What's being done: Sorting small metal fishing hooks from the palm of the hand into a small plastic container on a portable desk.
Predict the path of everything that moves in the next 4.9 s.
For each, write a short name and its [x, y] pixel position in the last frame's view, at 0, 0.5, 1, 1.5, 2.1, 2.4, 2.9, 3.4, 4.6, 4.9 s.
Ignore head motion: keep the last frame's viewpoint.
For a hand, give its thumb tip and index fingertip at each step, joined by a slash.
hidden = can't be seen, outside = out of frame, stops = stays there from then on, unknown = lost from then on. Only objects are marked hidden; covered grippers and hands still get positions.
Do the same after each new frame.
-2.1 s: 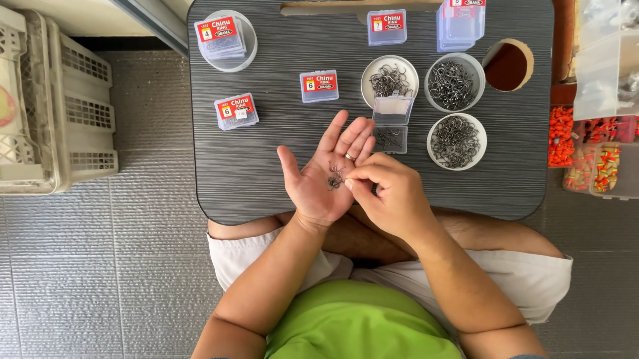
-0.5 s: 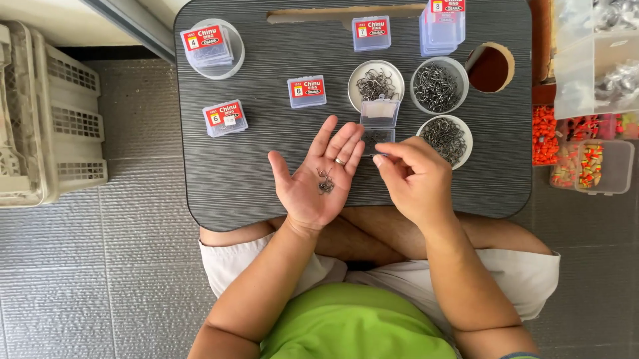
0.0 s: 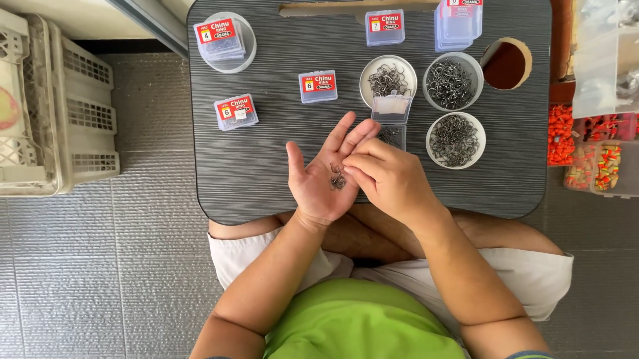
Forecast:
left hand: [282, 148]/[352, 115] [283, 147]/[353, 115] [276, 148]/[350, 111] [288, 145]/[366, 120] [301, 134]/[378, 121] [272, 149]/[343, 110] stops
right hand: [349, 165]/[343, 162] [347, 164]/[340, 162] [403, 144]/[399, 141] [361, 154]/[350, 161] [354, 160]/[349, 164] [415, 131]/[412, 128] [388, 149]/[389, 134] [343, 179]/[342, 172] [387, 152]/[380, 150] [404, 135]/[401, 125]

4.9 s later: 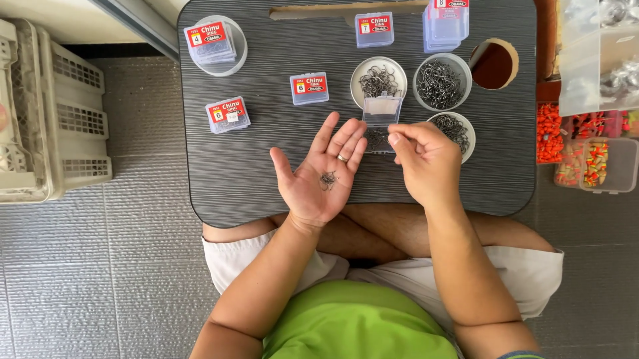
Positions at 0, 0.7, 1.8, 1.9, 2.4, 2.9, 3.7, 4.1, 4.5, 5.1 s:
left hand: [265, 152]/[337, 112] [265, 154]/[335, 115] [268, 150]/[337, 114] [269, 149]/[339, 115] [281, 146]/[348, 118] [273, 148]/[343, 115] [266, 154]/[337, 115] [278, 144]/[346, 113] [261, 150]/[333, 110] [265, 152]/[335, 113]
right hand: [394, 136]/[391, 126] [338, 177]/[332, 174] [386, 139]/[390, 130] [374, 151]/[369, 145] [340, 161]/[334, 161] [349, 167]/[349, 169] [395, 142]/[401, 118] [382, 303]/[349, 221] [480, 243]/[498, 205] [332, 172]/[330, 171]

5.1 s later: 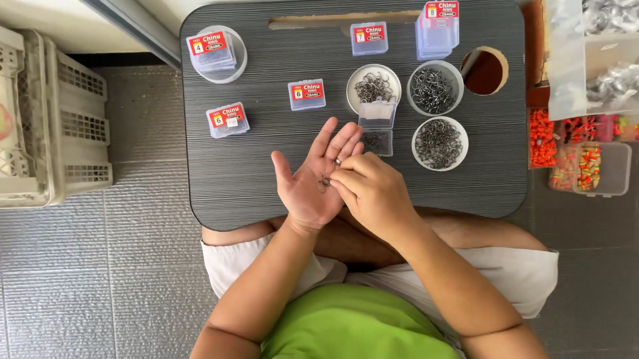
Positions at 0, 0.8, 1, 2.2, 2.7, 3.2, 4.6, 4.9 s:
right hand: [332, 177]/[330, 175] [388, 141]/[390, 133] [365, 159]/[362, 152] [398, 143]/[400, 141] [335, 174]/[324, 168] [333, 175]/[327, 173] [321, 196]/[333, 192] [329, 189]/[332, 193]

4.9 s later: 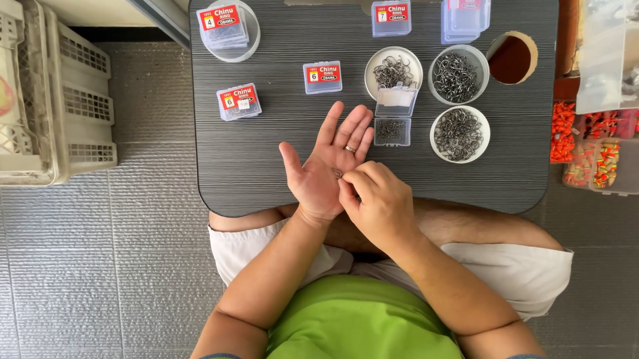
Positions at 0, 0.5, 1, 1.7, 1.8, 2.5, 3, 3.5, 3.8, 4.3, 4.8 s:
right hand: [343, 177]/[347, 182] [343, 178]/[350, 178] [344, 180]/[352, 178] [356, 173]/[354, 162] [358, 171]/[353, 167] [411, 135]/[409, 128] [343, 176]/[337, 172] [367, 163]/[366, 157] [417, 137]/[414, 133] [340, 178]/[335, 174] [364, 171]/[361, 167]

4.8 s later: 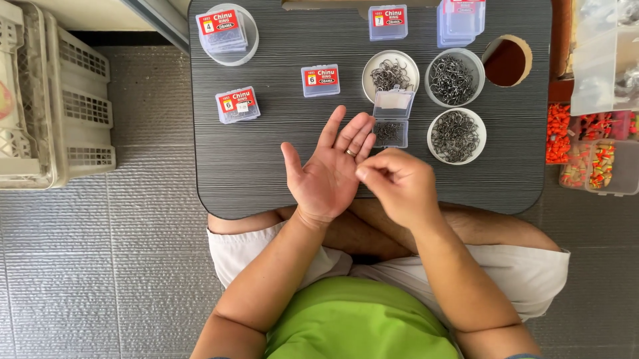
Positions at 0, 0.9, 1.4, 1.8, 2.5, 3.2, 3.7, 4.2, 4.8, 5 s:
bunch of small metal fishing hooks: hidden hidden hidden hidden [369, 189] [340, 186] [325, 167] stops
left hand: [277, 147]/[343, 106] [366, 156]/[378, 126] [422, 178]/[433, 151] [427, 148]/[452, 120] [312, 154]/[390, 117] [284, 153]/[366, 121] [262, 142]/[338, 100] [270, 140]/[345, 103] [268, 138]/[345, 105] [267, 141]/[341, 102]
right hand: [363, 171]/[360, 167] [458, 135]/[471, 119] [475, 130]/[473, 127] [508, 129]/[508, 124] [417, 173]/[413, 167] [377, 152]/[375, 147] [395, 133]/[405, 114] [340, 150]/[333, 151] [364, 132]/[358, 127] [413, 127]/[411, 126]

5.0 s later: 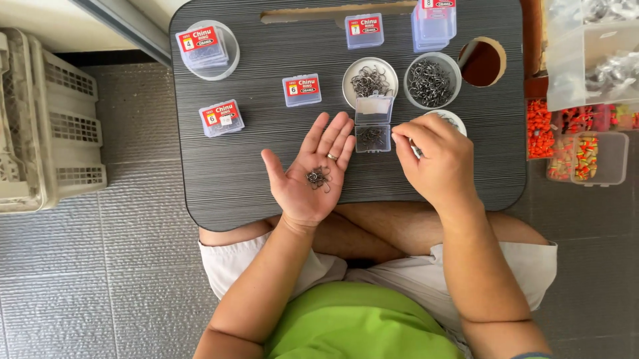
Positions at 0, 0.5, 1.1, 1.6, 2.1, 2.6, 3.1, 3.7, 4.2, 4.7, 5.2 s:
right hand: [397, 133]/[396, 132] [386, 137]/[390, 117] [329, 172]/[329, 170] [368, 152]/[365, 146] [370, 151]/[365, 140] [329, 180]/[331, 172] [337, 172]/[335, 173] [389, 137]/[387, 126] [328, 177]/[329, 173] [332, 169]/[329, 163] [397, 130]/[397, 122]

